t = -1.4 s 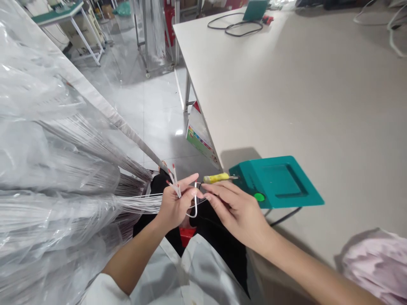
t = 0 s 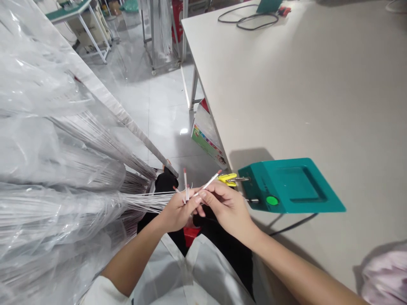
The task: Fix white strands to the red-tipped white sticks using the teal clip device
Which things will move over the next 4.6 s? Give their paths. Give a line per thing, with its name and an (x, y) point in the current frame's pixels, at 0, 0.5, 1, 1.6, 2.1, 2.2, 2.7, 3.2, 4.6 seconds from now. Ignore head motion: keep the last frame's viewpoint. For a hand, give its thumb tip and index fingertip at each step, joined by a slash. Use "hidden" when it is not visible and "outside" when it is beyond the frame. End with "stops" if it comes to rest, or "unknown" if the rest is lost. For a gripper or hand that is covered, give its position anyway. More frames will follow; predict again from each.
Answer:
bunch of red-tipped white sticks: (186, 186) (177, 187) (179, 190) (176, 193) (179, 189) (175, 190) (177, 191) (178, 194) (180, 194)
red-tipped white stick: (209, 182) (201, 192) (201, 195) (199, 195) (198, 205) (195, 207) (197, 203) (200, 204) (204, 209)
left hand: (203, 197)/(210, 202) (197, 191)/(198, 189) (201, 196)/(202, 196) (200, 195)/(202, 200) (204, 206)/(200, 215) (202, 207)/(199, 216) (202, 198)/(204, 203) (202, 199)/(204, 201) (204, 207)/(208, 213)
right hand: (201, 191)/(202, 201) (199, 199)/(194, 204) (207, 194)/(202, 193) (203, 192)/(200, 195) (203, 203)/(199, 206) (202, 203)/(199, 209) (201, 193)/(200, 195) (209, 198)/(200, 195) (205, 199)/(205, 201)

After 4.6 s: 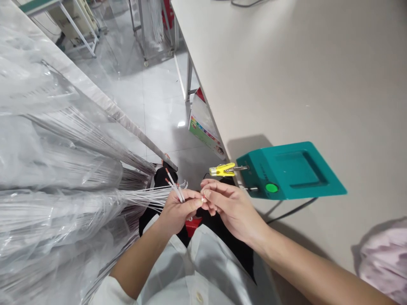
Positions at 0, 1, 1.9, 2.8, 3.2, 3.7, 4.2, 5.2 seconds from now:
bunch of red-tipped white sticks: (176, 188) (175, 190) (180, 192) (177, 194) (179, 179) (187, 174) (191, 174) (176, 178)
red-tipped white stick: (202, 202) (200, 199) (201, 195) (204, 194) (201, 186) (209, 185) (210, 182) (202, 191)
bundle of white strands: (149, 197) (149, 198) (148, 198) (150, 197) (149, 198) (152, 197) (153, 197) (141, 202)
left hand: (202, 199)/(206, 205) (201, 193)/(200, 197) (200, 196)/(203, 197) (205, 197)/(205, 195) (204, 183)/(199, 169) (213, 176)/(207, 163) (212, 177)/(210, 165) (204, 184)/(204, 170)
right hand: (202, 191)/(202, 193) (207, 197)/(205, 194) (210, 194)/(203, 195) (212, 192)/(206, 195) (238, 177)/(229, 167) (238, 165)/(237, 175) (236, 166)/(236, 171) (211, 188)/(204, 184)

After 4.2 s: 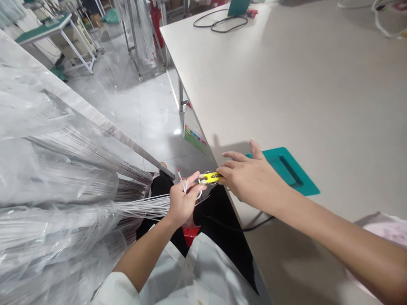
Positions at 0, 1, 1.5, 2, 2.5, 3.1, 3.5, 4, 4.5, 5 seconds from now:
bunch of red-tipped white sticks: (182, 183) (167, 188) (162, 194) (183, 194) (161, 194) (163, 194) (168, 195) (160, 195) stops
red-tipped white stick: (200, 190) (191, 199) (182, 214) hidden hidden hidden hidden hidden hidden hidden
red-tipped white stick: hidden hidden hidden (181, 191) (184, 202) (185, 193) (187, 194) (183, 200) (186, 206) (187, 209)
bundle of white strands: (147, 208) (134, 212) (125, 220) (136, 217) (130, 216) (133, 214) (135, 212) stops
left hand: (202, 185)/(200, 173) (192, 192)/(193, 178) (186, 202)/(190, 185) (198, 201)/(204, 205) (180, 186)/(185, 183) (187, 191)/(188, 191) (188, 193)/(188, 194) (186, 193)/(187, 196) (189, 200)/(190, 203) (192, 198)/(193, 196)
right hand: (222, 174)/(223, 178) (198, 195)/(193, 192) (185, 199)/(181, 196) (185, 196)/(182, 203) (186, 195)/(183, 196) (194, 192)/(188, 190) (192, 190)/(189, 194) (194, 192)/(190, 198) (191, 198)/(190, 203) (194, 192)/(192, 194)

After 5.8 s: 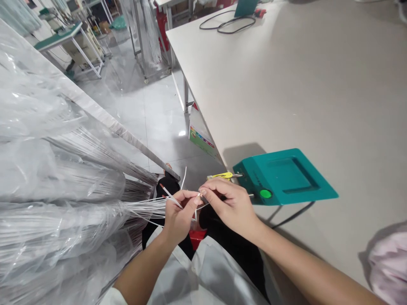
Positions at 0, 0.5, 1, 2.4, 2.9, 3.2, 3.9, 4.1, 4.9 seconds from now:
bunch of red-tipped white sticks: (172, 198) (171, 200) (173, 201) (181, 209) (178, 211) (179, 207) (183, 185) (187, 184) (189, 184)
red-tipped white stick: (196, 208) (195, 206) (197, 204) (197, 199) (199, 201) (200, 200) (204, 201) (209, 199) (208, 198)
bundle of white strands: (146, 209) (146, 209) (146, 209) (146, 209) (146, 209) (148, 209) (152, 208) (154, 207) (156, 206)
left hand: (200, 197)/(200, 198) (197, 196)/(198, 196) (199, 196)/(200, 197) (194, 200)/(197, 198) (196, 202)/(199, 201) (201, 202)/(201, 203) (205, 187)/(203, 174) (209, 184)/(204, 171) (211, 187)/(207, 174)
right hand: (202, 190)/(202, 198) (206, 188)/(201, 188) (202, 191)/(199, 193) (203, 195)/(200, 198) (202, 198)/(204, 203) (206, 200)/(201, 204) (235, 175)/(226, 173) (234, 173)/(231, 180) (227, 182)/(218, 165)

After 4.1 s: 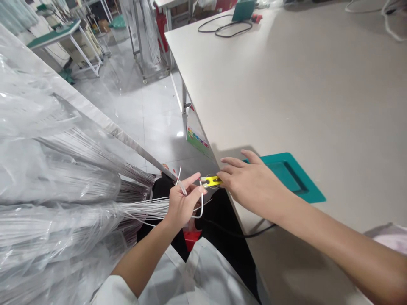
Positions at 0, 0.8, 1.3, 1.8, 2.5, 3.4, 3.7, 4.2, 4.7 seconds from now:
bunch of red-tipped white sticks: (181, 186) (184, 186) (177, 191) (184, 189) (177, 191) (165, 195) (168, 189) (176, 201) (166, 189)
red-tipped white stick: (202, 202) (202, 200) (197, 201) (202, 201) (196, 201) (188, 210) hidden hidden hidden
bundle of white strands: (148, 209) (150, 208) (144, 212) (148, 211) (145, 210) (136, 212) (139, 211) (143, 210) (134, 211)
left hand: (202, 187)/(198, 174) (205, 190)/(201, 176) (199, 190)/(195, 177) (203, 190)/(199, 175) (196, 189)/(194, 176) (190, 199)/(191, 185) (185, 189)/(182, 176) (192, 199)/(196, 185) (173, 182)/(178, 183)
right hand: (227, 176)/(224, 183) (221, 184)/(213, 168) (221, 185)/(216, 172) (229, 177)/(224, 185) (216, 187)/(212, 165) (204, 188)/(197, 182) (200, 192)/(193, 185) (197, 191)/(195, 199) (189, 203)/(180, 197)

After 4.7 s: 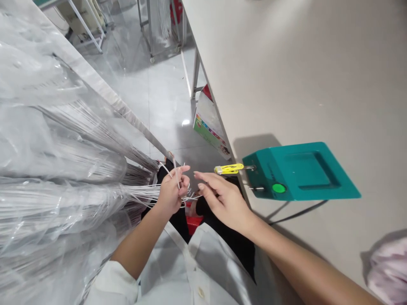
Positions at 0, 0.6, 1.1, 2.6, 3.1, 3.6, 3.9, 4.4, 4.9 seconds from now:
bunch of red-tipped white sticks: (176, 174) (172, 175) (175, 179) (176, 181) (178, 183) (179, 185) (177, 187) (175, 186) (189, 195)
red-tipped white stick: (208, 180) (201, 186) (200, 180) (200, 193) (205, 187) (204, 186) (203, 186) (201, 184) (207, 190)
bundle of white strands: (142, 193) (144, 194) (146, 193) (149, 192) (151, 191) (151, 192) (149, 192) (148, 193) (152, 193)
left hand: (184, 166)/(189, 169) (198, 182)/(194, 176) (200, 181)/(202, 180) (199, 184)/(202, 191) (206, 188)/(207, 189) (204, 186)/(206, 189) (204, 189)/(205, 190) (201, 186)/(203, 187) (206, 193)/(209, 193)
right hand: (201, 189)/(192, 182) (196, 191)/(191, 196) (213, 179)/(205, 176) (204, 183)/(202, 185) (208, 181)/(204, 184) (209, 182)/(205, 183) (210, 186)/(204, 182) (220, 190)/(212, 185) (216, 188)/(213, 195)

